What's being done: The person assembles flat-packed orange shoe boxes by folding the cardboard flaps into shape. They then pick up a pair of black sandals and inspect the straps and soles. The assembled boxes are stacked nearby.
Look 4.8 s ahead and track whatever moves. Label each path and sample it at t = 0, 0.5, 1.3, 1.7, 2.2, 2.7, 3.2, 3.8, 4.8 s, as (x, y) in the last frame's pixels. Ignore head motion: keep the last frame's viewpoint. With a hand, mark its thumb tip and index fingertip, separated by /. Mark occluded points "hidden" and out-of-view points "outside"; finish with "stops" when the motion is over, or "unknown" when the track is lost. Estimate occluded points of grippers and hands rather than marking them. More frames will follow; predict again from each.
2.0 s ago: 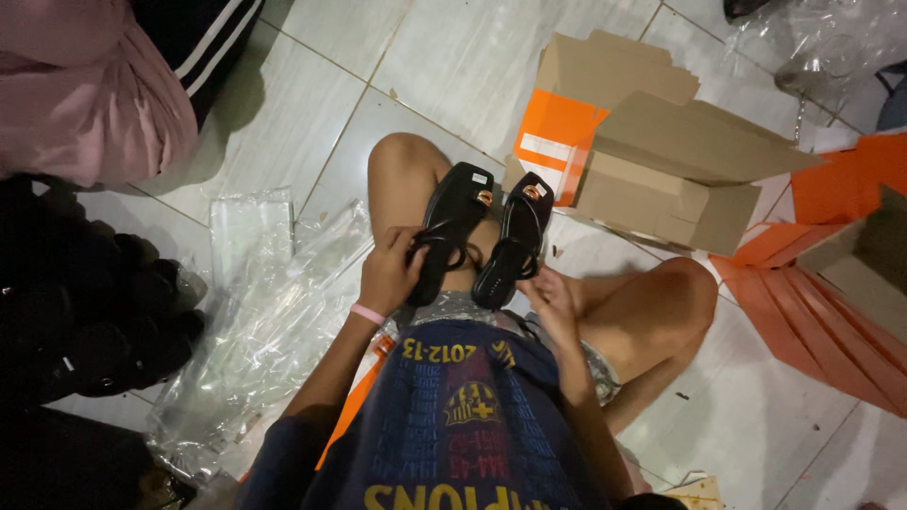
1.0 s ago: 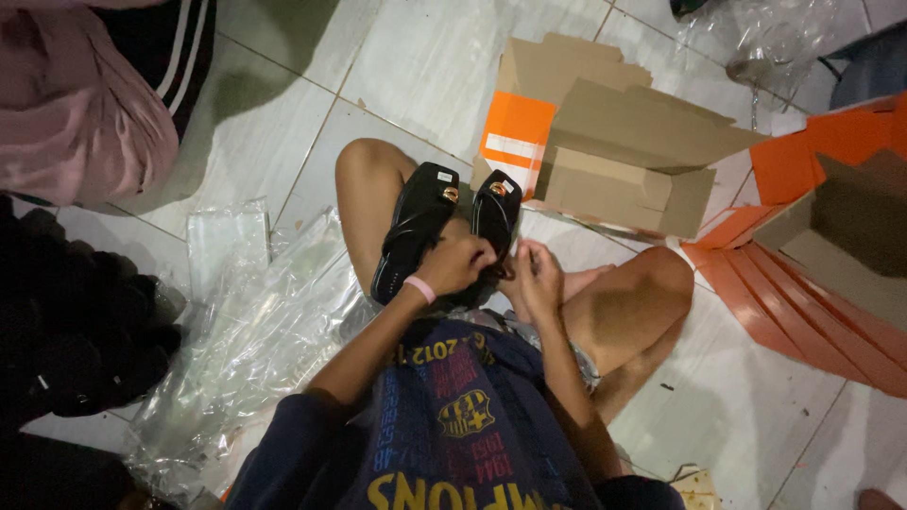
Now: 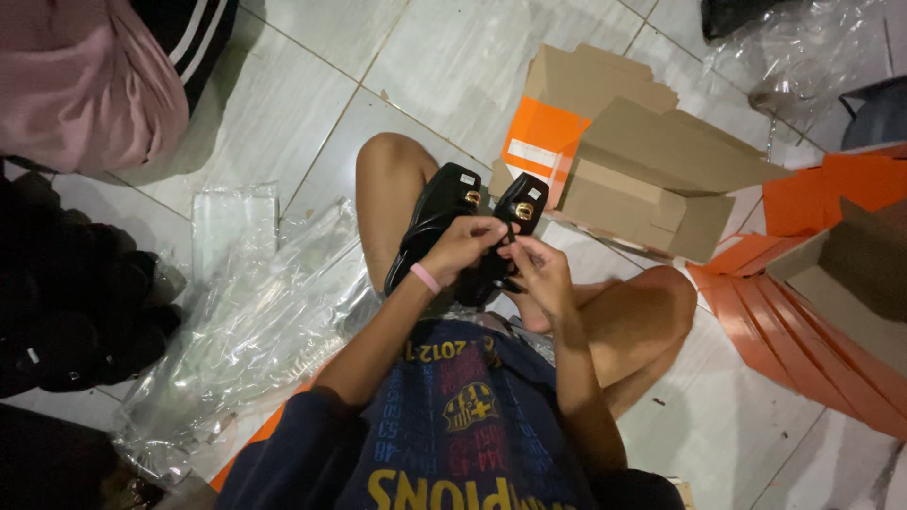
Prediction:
black sandal with gold ornament: (509, 234) (528, 255) (539, 275) (534, 255) (535, 247) (507, 244) (503, 272) (499, 247) (510, 246)
left hand: (504, 228)/(513, 232) (509, 249)/(502, 227) (518, 285)/(534, 272) (504, 279)/(527, 254) (502, 271)/(524, 247) (491, 267)/(498, 246) (510, 285)/(497, 282) (511, 256)/(508, 257) (527, 248)/(522, 258)
right hand: (512, 247)/(504, 241) (550, 245)/(533, 243) (588, 271)/(578, 249) (548, 319)/(544, 289) (533, 324)/(535, 305) (515, 297)/(517, 288) (505, 295)/(512, 292) (509, 273)/(510, 269) (512, 272)/(514, 269)

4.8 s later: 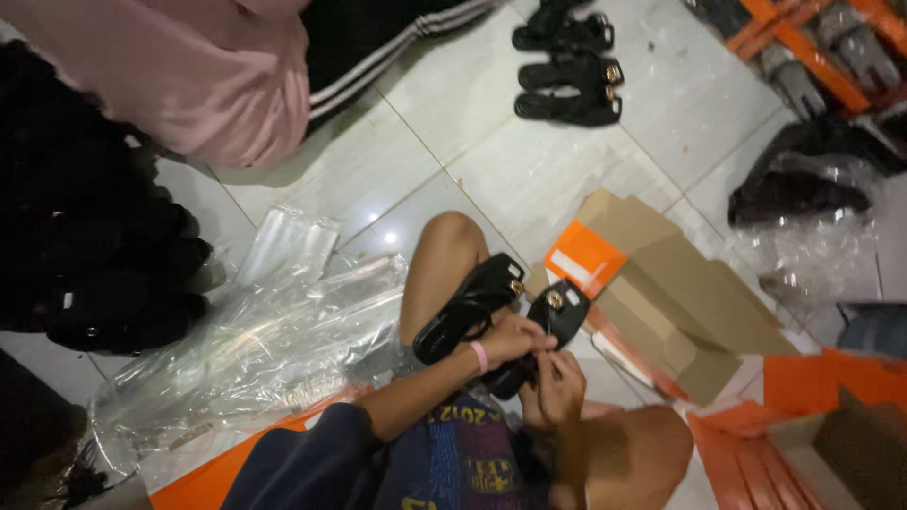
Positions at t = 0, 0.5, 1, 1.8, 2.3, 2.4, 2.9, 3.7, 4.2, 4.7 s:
black sandal with gold ornament: (540, 331) (539, 334) (531, 345) (551, 351) (558, 361) (557, 360) (548, 365) (547, 362) (540, 358) (539, 361)
left hand: (554, 339)/(546, 347) (543, 320)/(546, 328) (547, 333)/(541, 339) (552, 335)/(552, 324) (563, 344)/(565, 330) (562, 346)/(567, 331) (555, 348)/(560, 340) (555, 346)/(567, 334) (549, 348)/(561, 338) (546, 339)/(557, 333)
right hand: (538, 355)/(539, 353) (539, 371)/(537, 356) (539, 367)/(540, 358) (554, 364)/(545, 371) (565, 362)/(567, 372) (563, 360)/(566, 373) (567, 363)/(564, 374) (563, 358)/(555, 364) (563, 351)/(558, 356) (555, 345)/(550, 349)

